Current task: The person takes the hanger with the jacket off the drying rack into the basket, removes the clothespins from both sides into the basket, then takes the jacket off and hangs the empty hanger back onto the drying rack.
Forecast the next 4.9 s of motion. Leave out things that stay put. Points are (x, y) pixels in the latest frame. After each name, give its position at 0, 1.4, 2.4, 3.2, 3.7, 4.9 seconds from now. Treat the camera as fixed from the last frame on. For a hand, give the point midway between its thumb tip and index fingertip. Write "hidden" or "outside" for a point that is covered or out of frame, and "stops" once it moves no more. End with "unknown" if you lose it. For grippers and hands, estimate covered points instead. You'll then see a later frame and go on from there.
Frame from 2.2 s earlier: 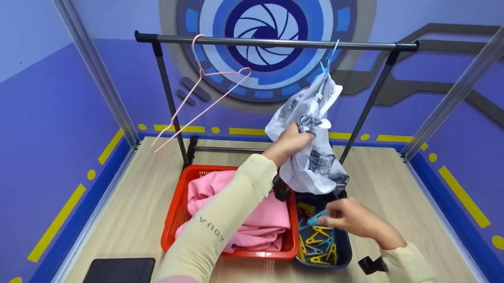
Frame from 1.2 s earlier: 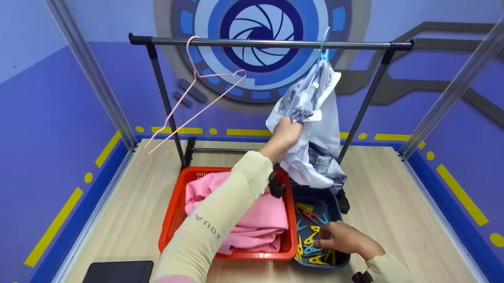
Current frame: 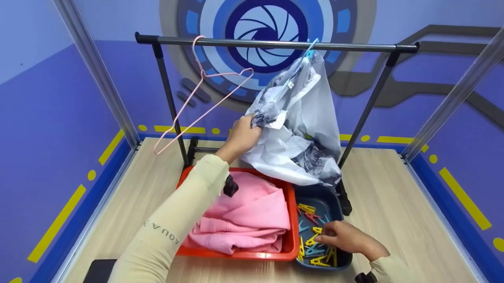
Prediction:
white and gray patterned jacket: (298, 127) (294, 133) (290, 146) (295, 155) stops
light blue wire hanger: (289, 83) (290, 118) (296, 160) (300, 187) (303, 200) (299, 194)
teal clothespin: (310, 53) (323, 79) (337, 120) (347, 155) (350, 175) (352, 176)
left hand: (264, 129) (251, 146) (250, 164) (254, 176) (262, 183) (256, 180)
right hand: (321, 242) (338, 209) (354, 186) (366, 178) (365, 184) (368, 185)

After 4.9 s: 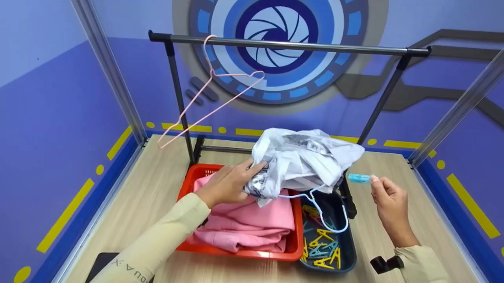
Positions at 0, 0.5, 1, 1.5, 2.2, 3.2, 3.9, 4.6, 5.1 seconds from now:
light blue wire hanger: (305, 195) (305, 193) (307, 188) (306, 181) (306, 179) (310, 181) (313, 183) stops
teal clothespin: (359, 178) (341, 195) (336, 217) hidden hidden hidden hidden hidden hidden
left hand: (262, 180) (262, 178) (260, 174) (258, 171) (258, 170) (262, 173) (268, 178) stops
right hand: (375, 188) (355, 202) (338, 222) (331, 235) (327, 234) (330, 208) (329, 205) (336, 203) (340, 201)

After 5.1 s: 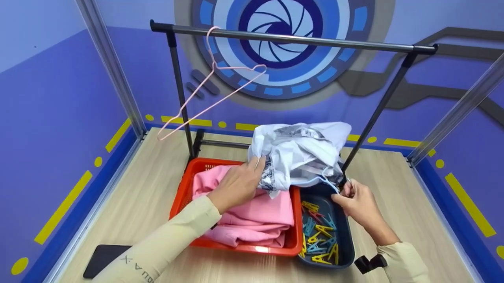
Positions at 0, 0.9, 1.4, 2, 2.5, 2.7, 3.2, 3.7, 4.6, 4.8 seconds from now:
white and gray patterned jacket: (298, 154) (301, 153) (301, 152) (305, 154) (306, 155) (308, 156) (308, 156) (309, 155) (303, 158) (302, 159)
light blue wire hanger: (317, 178) (319, 178) (321, 176) (329, 184) (327, 190) (325, 184) (317, 175) (312, 177) (301, 179) (299, 180)
left hand: (267, 173) (269, 177) (268, 177) (254, 169) (253, 170) (260, 174) (271, 176) (277, 169) (259, 180) (256, 183)
right hand: (340, 198) (351, 195) (354, 192) (367, 196) (369, 200) (368, 198) (362, 194) (347, 195) (350, 165) (343, 162)

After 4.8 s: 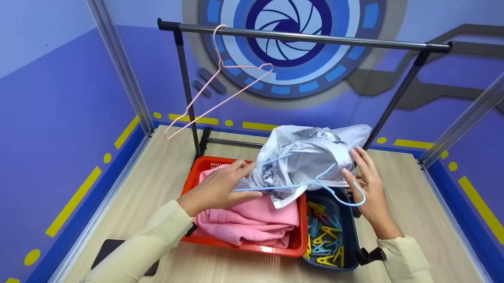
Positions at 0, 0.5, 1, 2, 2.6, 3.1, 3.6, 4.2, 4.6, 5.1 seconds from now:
white and gray patterned jacket: (309, 160) (306, 161) (304, 167) (310, 170) (317, 173) (321, 173) (303, 165) (313, 168) stops
light blue wire hanger: (305, 181) (299, 172) (296, 154) (320, 101) (338, 83) (355, 84) (375, 91) (367, 94) stops
left hand: (261, 182) (250, 187) (244, 184) (287, 150) (313, 133) (331, 130) (362, 134) (313, 190) (290, 181) (302, 164)
right hand: (351, 163) (353, 162) (357, 174) (346, 191) (343, 196) (341, 197) (342, 194) (359, 185) (361, 178) (332, 181)

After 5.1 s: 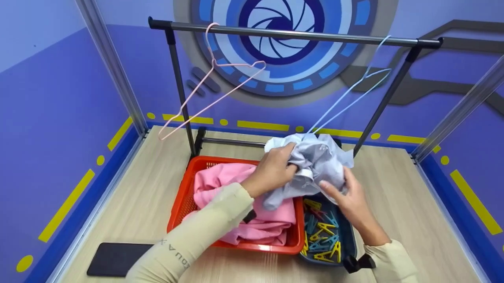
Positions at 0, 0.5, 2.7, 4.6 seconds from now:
white and gray patterned jacket: (310, 167) (309, 167) (291, 145) hidden
left hand: (298, 162) (333, 179) (285, 148) unknown
right hand: (328, 177) (321, 182) (323, 178) (303, 163)

